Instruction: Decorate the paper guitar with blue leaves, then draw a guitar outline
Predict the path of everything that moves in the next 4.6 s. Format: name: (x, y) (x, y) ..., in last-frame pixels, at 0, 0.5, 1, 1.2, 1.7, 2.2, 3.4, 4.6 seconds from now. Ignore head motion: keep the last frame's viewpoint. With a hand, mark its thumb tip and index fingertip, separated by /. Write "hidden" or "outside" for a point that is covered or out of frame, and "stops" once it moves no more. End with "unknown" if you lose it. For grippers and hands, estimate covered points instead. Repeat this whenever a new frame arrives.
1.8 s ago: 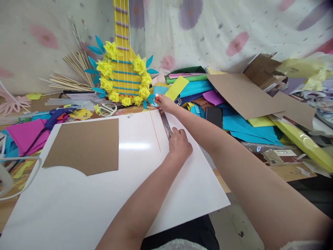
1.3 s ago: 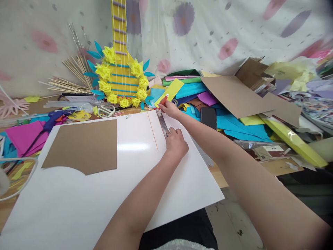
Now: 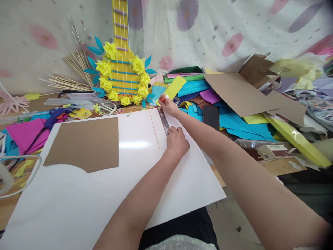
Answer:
orange marker pen: (162, 99) (186, 113) (176, 127) (176, 127) (174, 126) (187, 118) (184, 120) (176, 126)
metal ruler: (165, 124) (168, 128) (168, 125) (168, 125) (168, 120) (178, 111) (188, 118) (188, 118)
large white board: (125, 172) (125, 172) (123, 175) (123, 173) (123, 173) (123, 173) (118, 160) (117, 163)
left hand: (182, 139)/(179, 132) (166, 123)/(169, 118) (138, 131)/(132, 122) (139, 131)/(131, 122) (138, 131)/(131, 122) (137, 128)/(129, 119) (134, 122)/(129, 113) (142, 129)/(137, 121)
right hand: (159, 101)/(159, 101) (181, 111)/(181, 111) (171, 130)/(171, 122) (176, 126)/(173, 122) (174, 129)/(172, 122) (180, 122)/(183, 116) (178, 117)/(177, 119) (172, 123)/(172, 125)

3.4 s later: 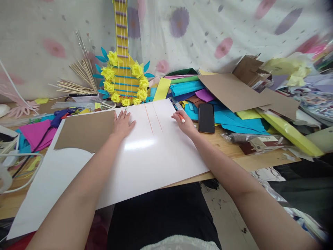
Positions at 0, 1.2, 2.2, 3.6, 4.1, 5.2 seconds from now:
orange marker pen: (180, 117) (173, 123) (178, 121) (145, 116) (156, 108) (184, 123)
brown cardboard template with curved edge: (87, 132) (87, 132) (87, 132) (89, 127) (93, 127) (93, 127)
left hand: (134, 121)/(130, 114) (142, 127)/(137, 121) (135, 126)/(136, 120) (115, 123)/(112, 117) stops
right hand: (174, 115)/(174, 116) (169, 120)/(170, 122) (175, 117)/(173, 116) (142, 116)/(142, 117) (162, 117)/(153, 111) (184, 119)/(182, 121)

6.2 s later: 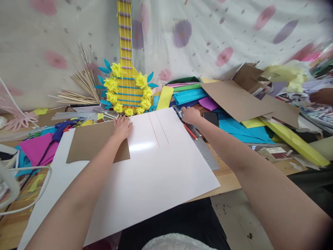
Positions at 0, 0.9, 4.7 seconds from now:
brown cardboard template with curved edge: (98, 142) (92, 147) (92, 147)
left hand: (131, 122)/(128, 117) (132, 126)/(123, 117) (123, 128)/(124, 121)

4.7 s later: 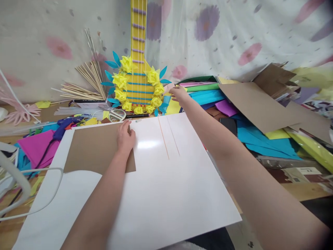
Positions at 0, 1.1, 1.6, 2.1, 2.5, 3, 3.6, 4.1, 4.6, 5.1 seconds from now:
large white board: (135, 179) (130, 181) (128, 179) (131, 183) (132, 181) (138, 176) (140, 179) stops
brown cardboard template with curved edge: (99, 149) (99, 149) (99, 149) (94, 156) (98, 153) (104, 148) stops
black and yellow utility knife: hidden hidden hidden (192, 106) (192, 108) (178, 122) (177, 125) (178, 125) (178, 125) (181, 123)
left hand: (131, 130)/(132, 122) (137, 136)/(137, 128) (136, 137)/(136, 129) (135, 139)/(136, 131) (142, 141)/(142, 132) (143, 134)/(141, 125) (136, 125)/(134, 119) (130, 117)/(130, 116) (127, 115)/(123, 107) (135, 135)/(131, 127)

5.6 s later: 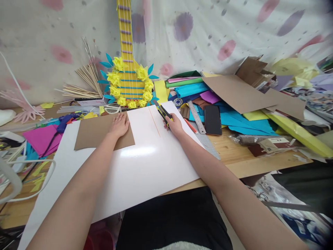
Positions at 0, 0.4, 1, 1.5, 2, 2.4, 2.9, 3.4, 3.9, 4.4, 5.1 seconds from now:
black and yellow utility knife: (164, 114) (163, 114) (163, 114) (162, 114) (165, 105) (141, 118) (135, 120) (134, 122) stops
right hand: (165, 117)/(166, 118) (164, 118)/(166, 118) (164, 118)/(166, 118) (164, 119)/(165, 117) (159, 112)/(161, 107) (138, 129)/(138, 118) (134, 125)/(130, 114) (132, 126)/(129, 116) (131, 128)/(127, 119) (132, 126)/(131, 116) (131, 127)/(128, 118)

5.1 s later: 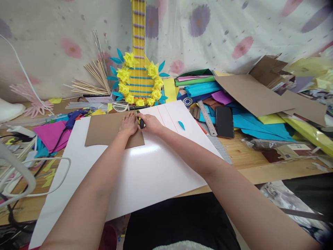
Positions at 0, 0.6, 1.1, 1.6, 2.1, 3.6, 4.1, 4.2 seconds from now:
black and yellow utility knife: (141, 122) (146, 127) (144, 122) (141, 124) (144, 130) (149, 150) (160, 140) (165, 128)
right hand: (140, 126)/(136, 116) (145, 132)/(141, 122) (143, 127)/(139, 117) (141, 128)/(136, 120) (144, 135)/(139, 127) (148, 157)/(145, 149) (155, 148)/(153, 139) (161, 135)/(159, 126)

